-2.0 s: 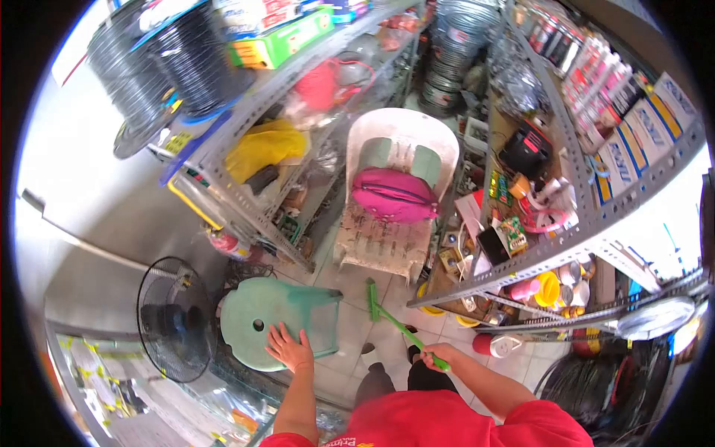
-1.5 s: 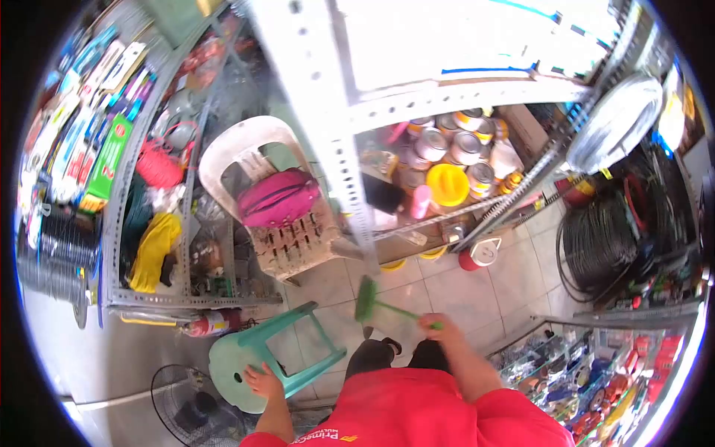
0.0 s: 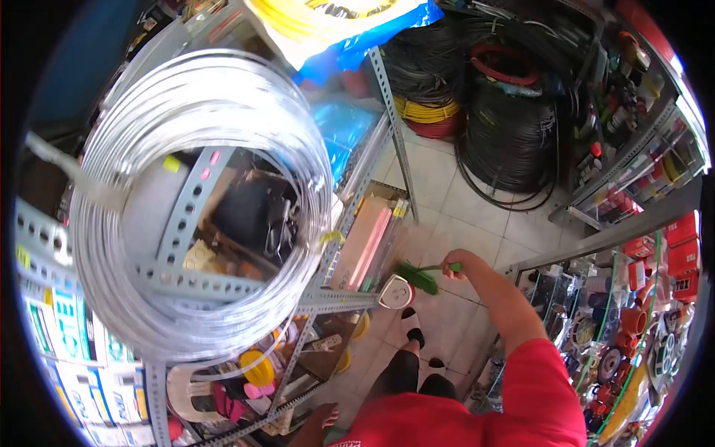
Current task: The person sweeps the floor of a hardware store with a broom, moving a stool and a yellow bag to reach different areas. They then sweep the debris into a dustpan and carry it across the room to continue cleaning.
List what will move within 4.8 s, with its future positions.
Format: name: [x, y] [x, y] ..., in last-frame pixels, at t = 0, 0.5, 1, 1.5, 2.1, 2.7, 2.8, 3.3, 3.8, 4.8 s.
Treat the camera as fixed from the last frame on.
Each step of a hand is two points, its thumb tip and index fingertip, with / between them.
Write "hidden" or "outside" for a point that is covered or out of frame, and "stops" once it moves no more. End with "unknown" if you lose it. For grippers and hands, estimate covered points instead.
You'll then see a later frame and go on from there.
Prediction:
green broom: [427, 272] [454, 239] [452, 213] [565, 219] [514, 192] [546, 139] [557, 143] [559, 150] [541, 162] [512, 170]
left hand: [334, 405]/[336, 409] [324, 390]/[324, 393] [331, 372]/[337, 374] [422, 178]/[415, 171] [385, 62]/[375, 66] stops
right hand: [444, 264]/[446, 265] [470, 293]/[467, 299] [451, 231]/[451, 231] [546, 231]/[546, 231] [491, 202]/[489, 205] [548, 152]/[548, 154] [554, 160]/[555, 161] [558, 164]/[558, 165] [557, 177]/[557, 177] [508, 189]/[507, 190]

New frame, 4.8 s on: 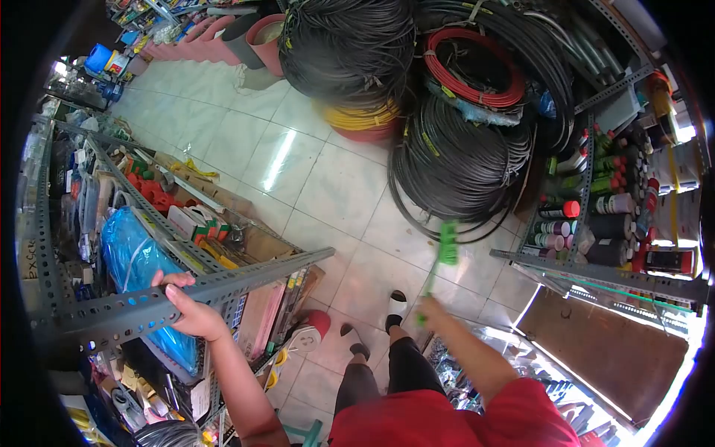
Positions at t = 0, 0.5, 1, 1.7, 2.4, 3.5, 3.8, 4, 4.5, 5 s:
green broom: [435, 268] [445, 288] [340, 181] [342, 190] [276, 163] [278, 146] [255, 99] [238, 87] [245, 78] [212, 119]
left hand: [169, 285]/[160, 271] [167, 285]/[158, 272] [169, 286]/[159, 274] [169, 288]/[162, 279] [164, 282]/[174, 292] [162, 260]/[171, 264] [166, 257]/[167, 284] [175, 274]/[171, 297] [272, 220]/[274, 227] [123, 13]/[129, 8]
right hand: [418, 300]/[419, 297] [439, 325]/[437, 322] [362, 203]/[363, 211] [343, 166]/[345, 165] [299, 138]/[300, 136] [298, 111]/[299, 110] [269, 75]/[267, 75] [269, 86]/[268, 89] [253, 62]/[252, 60] [227, 96]/[229, 98]

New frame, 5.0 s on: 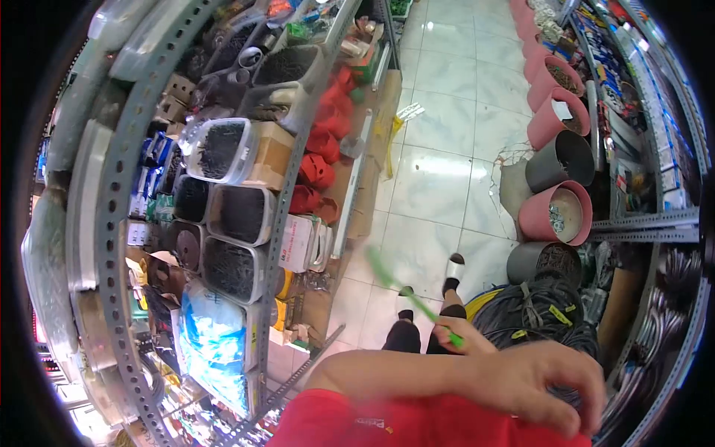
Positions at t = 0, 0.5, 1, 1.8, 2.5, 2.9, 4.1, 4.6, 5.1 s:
green broom: [411, 297] [473, 166] [413, 167] [425, 88] [461, 132] [467, 49] [501, 86] [465, 20] [508, 76]
left hand: [563, 429]/[581, 419] [686, 201]/[699, 196] [547, 63]/[552, 61] [337, 20]/[315, 8] [335, 18]/[316, 6] [333, 21]/[316, 7] [408, 6]/outside [412, 19]/[412, 14] [420, 25]/[420, 21]
right hand: [438, 318]/[436, 320] [489, 198]/[490, 200] [441, 159]/[447, 158] [451, 82]/[454, 79] [474, 126]/[477, 125] [486, 69]/[488, 71] [480, 88]/[480, 87] [460, 35]/[461, 36] [487, 69]/[488, 71]

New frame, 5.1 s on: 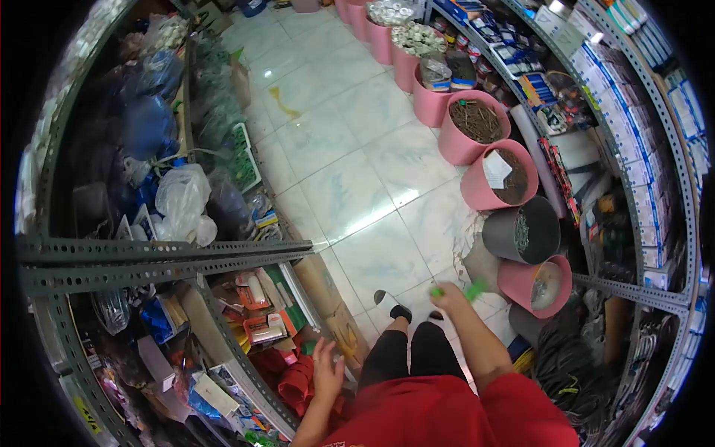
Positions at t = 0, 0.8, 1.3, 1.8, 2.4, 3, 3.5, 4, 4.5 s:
green broom: [460, 292] [449, 155] [461, 179] [390, 73] [351, 106] [315, 67] [368, 154] [327, 108] [273, 157]
left hand: [343, 359]/[335, 345] [359, 315]/[349, 305] [334, 285]/[327, 285] [299, 248]/[295, 252] [149, 217]/[140, 256] [90, 206]/[60, 242] [94, 215]/[59, 234] [92, 221]/[60, 243] [90, 218]/[64, 248]
right hand: [432, 299]/[435, 299] [418, 150]/[420, 153] [463, 203]/[471, 205] [371, 77]/[374, 75] [383, 105]/[386, 103] [347, 65]/[347, 62] [377, 124]/[378, 123] [370, 106]/[374, 100] [276, 132]/[278, 139]

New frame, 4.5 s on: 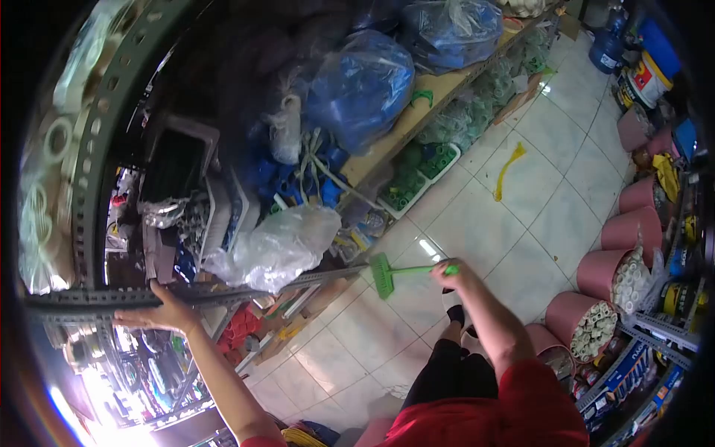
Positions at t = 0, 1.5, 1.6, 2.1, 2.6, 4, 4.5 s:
green broom: [407, 270] [544, 164] [565, 162] [575, 139] [569, 133] [568, 195] [544, 156]
left hand: [152, 275]/[116, 314] [412, 353]/[375, 340] [412, 348]/[378, 337] [449, 322]/[425, 307] [481, 307]/[463, 296] [498, 294]/[481, 291] [489, 271]/[474, 266]
right hand: [438, 262]/[431, 266] [569, 187]/[565, 184] [583, 193]/[579, 191] [592, 168]/[588, 162] [589, 160]/[582, 156] [589, 215]/[592, 216] [554, 178]/[559, 182]

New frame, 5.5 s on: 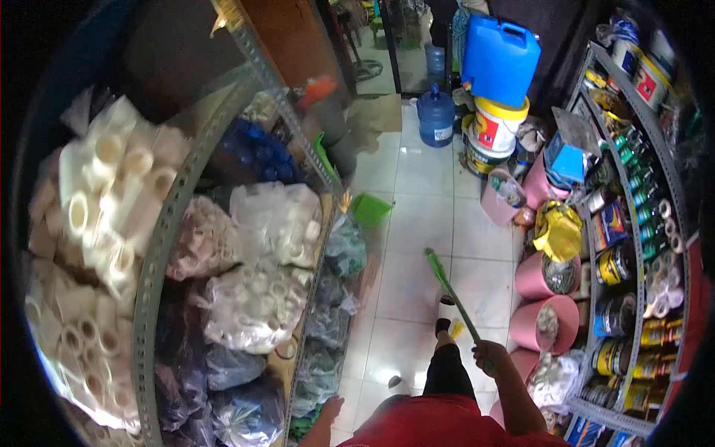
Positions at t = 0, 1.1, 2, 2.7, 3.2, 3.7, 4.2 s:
green broom: [457, 302] [451, 139] [425, 156] [374, 164] [395, 201] [453, 213] [470, 231]
green long-handled dustpan: [366, 208] [366, 208] [367, 202] [418, 254] [458, 297] [470, 321] [477, 331]
left hand: [343, 399]/[341, 399] [339, 155]/[319, 165] [344, 150]/[338, 149] [437, 220]/[433, 225] [494, 283]/[496, 288] [526, 334]/[524, 340] [544, 346]/[542, 352]
right hand: [486, 341]/[478, 345] [461, 163]/[463, 162] [443, 172]/[446, 175] [393, 172]/[392, 172] [425, 192]/[423, 193] [490, 191]/[483, 194] [496, 244]/[496, 247]

